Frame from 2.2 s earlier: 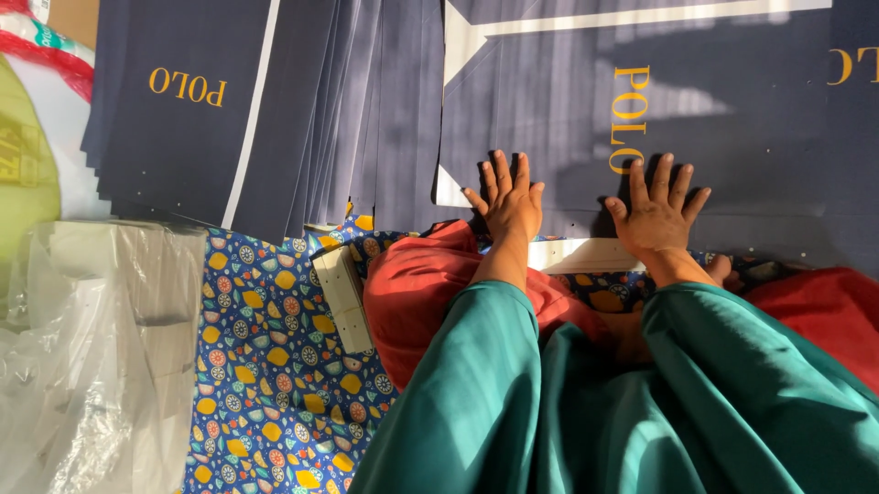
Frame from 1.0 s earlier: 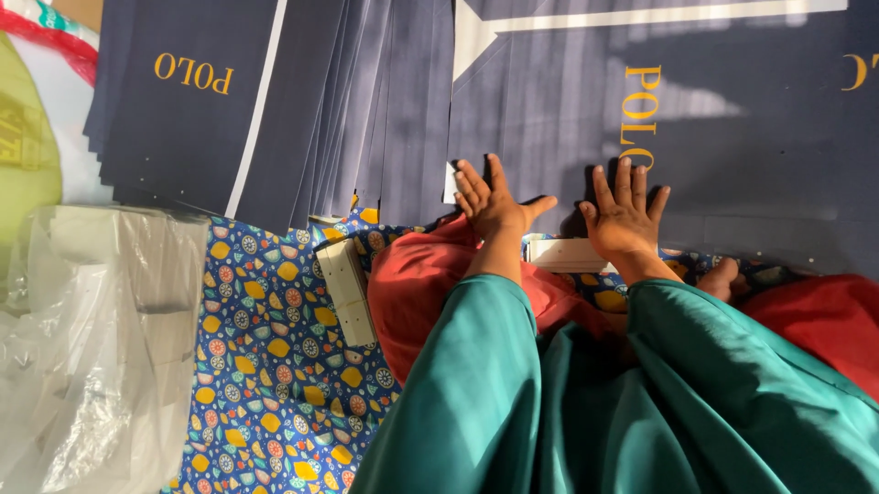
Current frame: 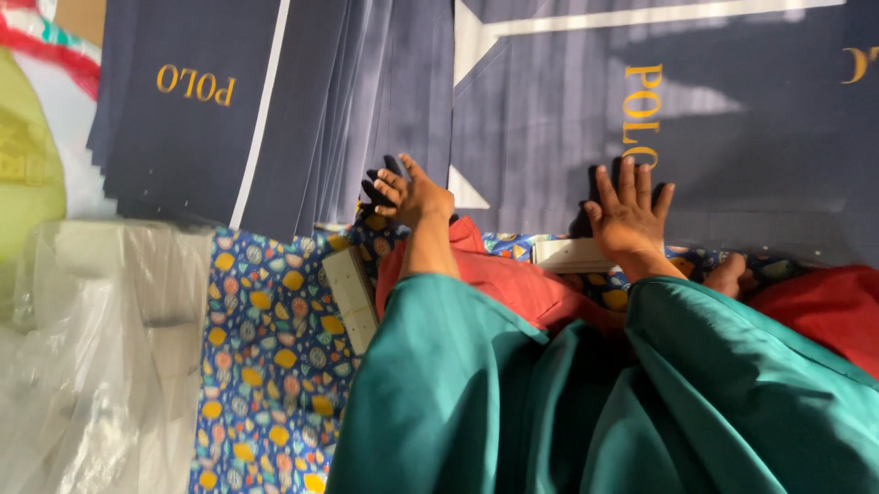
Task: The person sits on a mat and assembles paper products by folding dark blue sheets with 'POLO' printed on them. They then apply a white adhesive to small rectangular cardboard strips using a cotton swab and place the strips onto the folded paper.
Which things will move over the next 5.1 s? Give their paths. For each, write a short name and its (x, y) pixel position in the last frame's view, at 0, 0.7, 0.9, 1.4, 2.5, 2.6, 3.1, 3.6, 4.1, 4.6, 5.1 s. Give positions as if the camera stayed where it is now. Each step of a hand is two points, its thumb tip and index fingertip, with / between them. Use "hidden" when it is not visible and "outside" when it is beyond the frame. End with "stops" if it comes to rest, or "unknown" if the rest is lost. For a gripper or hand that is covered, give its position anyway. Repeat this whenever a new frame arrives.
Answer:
folded navy POLO paper bag: (648, 93) (639, 81) (643, 83) (633, 79) (609, 104) (581, 109) (598, 72) (502, 36) (279, 60) (231, 82) (231, 82)
left hand: (444, 192)/(401, 159) (547, 203)/(538, 168) (547, 204)/(536, 169) (553, 202)/(537, 165) (621, 205)/(555, 189) (583, 206)/(532, 182) (479, 198)/(460, 133) (357, 139)/(389, 80) (495, 140)/(492, 129) (470, 131)/(465, 125) (458, 123)/(456, 118)
right hand: (588, 202)/(603, 169) (677, 196)/(717, 166) (763, 207)/(826, 171) (854, 204)/outside (683, 245)/(682, 240) (649, 256)/(658, 252) outside/(856, 123) (730, 114)/(745, 129) (360, 108)/(377, 82) (402, 81)/(421, 53) (664, 297)/(679, 245)

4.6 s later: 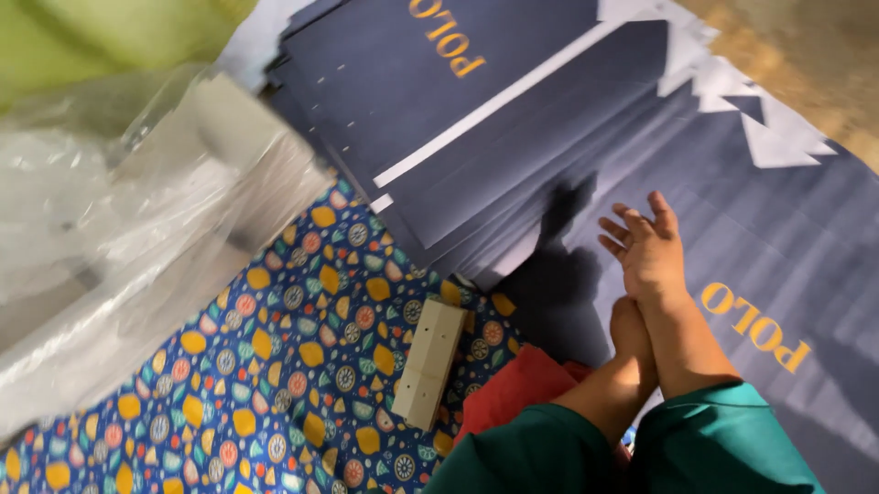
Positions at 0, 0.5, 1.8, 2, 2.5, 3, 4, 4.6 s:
large navy POLO sheet with white back: (776, 322) (776, 322) (776, 322) (753, 358) (756, 373) (771, 374) (789, 352) (778, 328)
left hand: (656, 301)/(649, 287) (664, 295)/(642, 274) (674, 462)/(688, 428) (677, 443)/(681, 426) (673, 453)/(676, 441) (651, 464)/(666, 448) (652, 457)/(678, 432) outside/(773, 479)
right hand: (631, 212)/(658, 199) outside outside/(699, 484) outside/(696, 485) outside outside outside outside

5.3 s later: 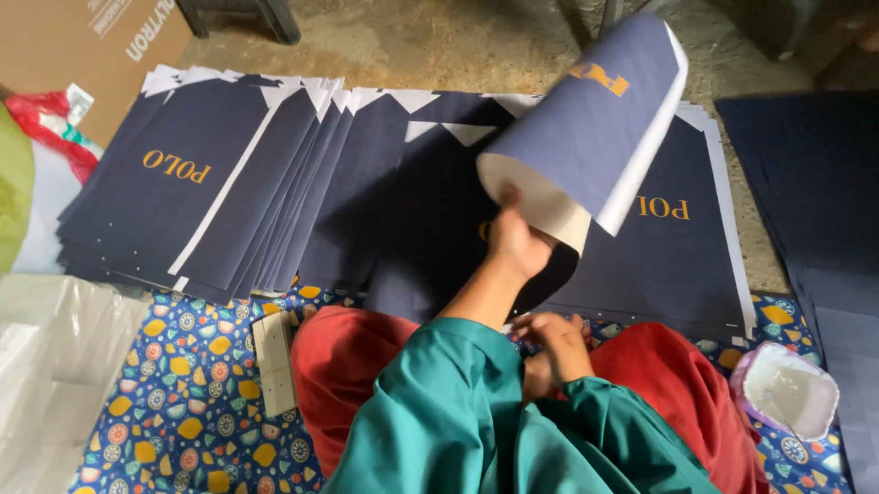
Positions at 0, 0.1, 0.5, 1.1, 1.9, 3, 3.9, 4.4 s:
large navy POLO sheet with white back: (556, 158) (519, 148) (472, 150) (535, 207) (515, 189) (499, 184) (508, 186) (501, 187)
left hand: (508, 187)/(533, 187) (468, 188)/(499, 176) (396, 251)/(417, 242) (404, 269)/(400, 270) (453, 248)/(437, 228) (478, 245)/(473, 216) (502, 251)/(506, 235) (496, 253)/(503, 247)
right hand: (533, 322)/(522, 312) (500, 337)/(499, 309) (639, 282)/(648, 276) (654, 278)/(647, 279) (495, 254)/(495, 240) (494, 252)/(489, 246) (526, 239)/(508, 235) (519, 241)/(503, 237)

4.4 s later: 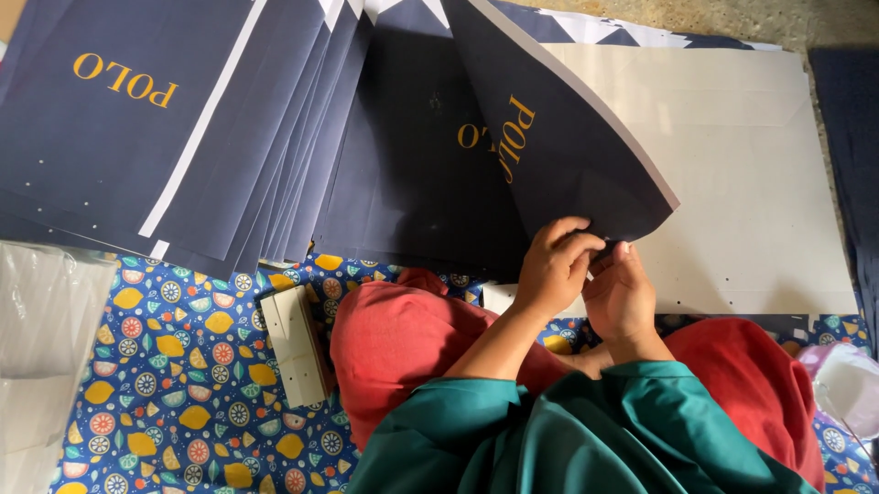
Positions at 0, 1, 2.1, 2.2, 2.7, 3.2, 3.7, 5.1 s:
large navy POLO sheet with white back: (618, 172) (668, 171) (635, 193) (626, 193) (634, 192) stops
bunch of cardboard strips: (522, 301) (522, 301) (522, 301) (522, 301) (557, 300) (561, 311) (590, 319) (639, 309)
left hand: (585, 249)/(600, 245) (526, 236)/(529, 236) (475, 334)/(464, 295) (416, 320)/(419, 309) (523, 322)/(523, 282) (515, 320)/(519, 296) (559, 322)/(555, 308) (625, 341)/(613, 322)
right hand: (626, 241)/(604, 234) (549, 234)/(545, 231) (630, 317)/(635, 298) (596, 312)/(604, 290) (580, 303)/(585, 278) (589, 309)/(588, 285) (594, 327)/(599, 295) (665, 322)/(668, 314)

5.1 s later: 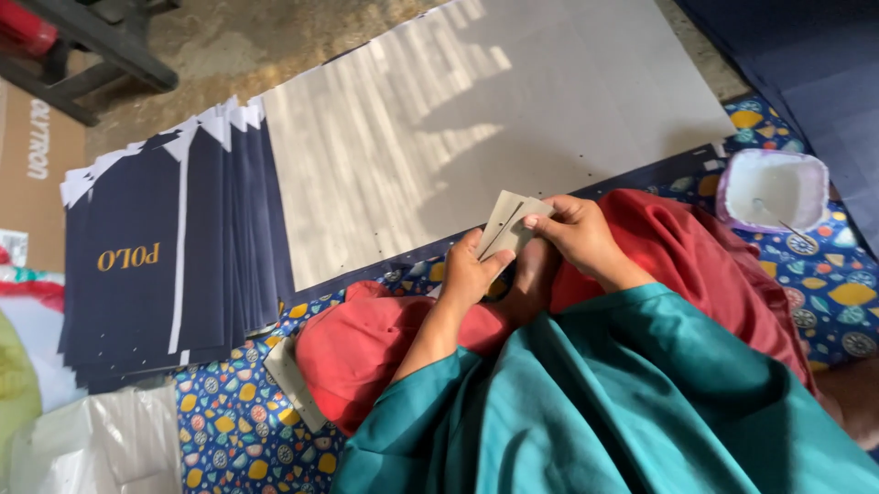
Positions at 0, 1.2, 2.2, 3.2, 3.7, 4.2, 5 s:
bunch of cardboard strips: (501, 224) (495, 260) stops
cardboard strip with two holes: (519, 231) (580, 246) (677, 259) (669, 257) (667, 257) (668, 257) (653, 241)
left hand: (512, 254)/(498, 244) (579, 265)/(562, 235) (625, 269)/(638, 258) (617, 275)/(631, 256) (619, 278)/(633, 256) (620, 279)/(637, 255) (607, 269)/(614, 247)
right hand: (524, 223)/(527, 215) (619, 215)/(619, 211) (753, 228)/(742, 252) (739, 221)/(734, 244) (738, 221)/(733, 244) (736, 220)/(730, 244) (773, 244)/(794, 224)

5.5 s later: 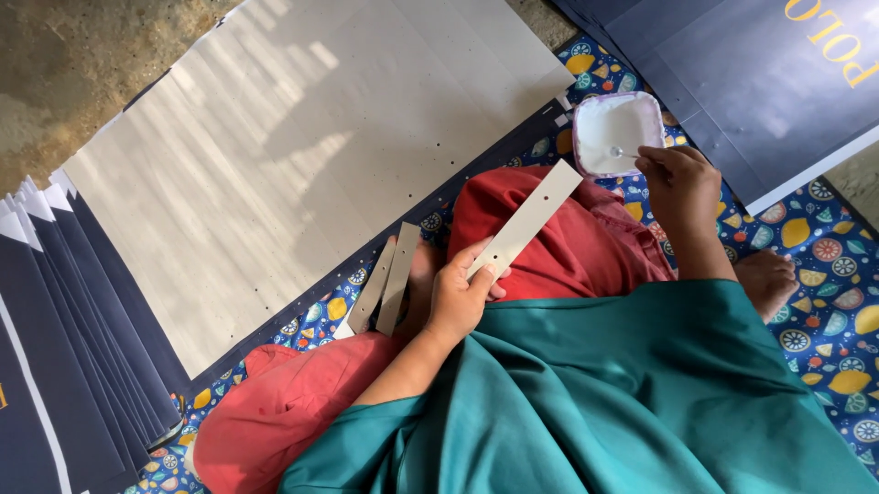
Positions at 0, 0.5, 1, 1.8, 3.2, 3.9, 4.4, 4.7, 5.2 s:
cotton swab glue applicator: (630, 155) (630, 166) (632, 170) (641, 170) (656, 174) (659, 160) (651, 171) (659, 166) (665, 158)
right hand: (638, 157)/(643, 148) (649, 161)/(645, 155) (650, 166)/(647, 162) (664, 162)/(664, 157) (679, 173)/(679, 175) (695, 159)/(690, 159) (684, 160)/(681, 165) (688, 151)/(682, 161) (694, 150)/(689, 150)

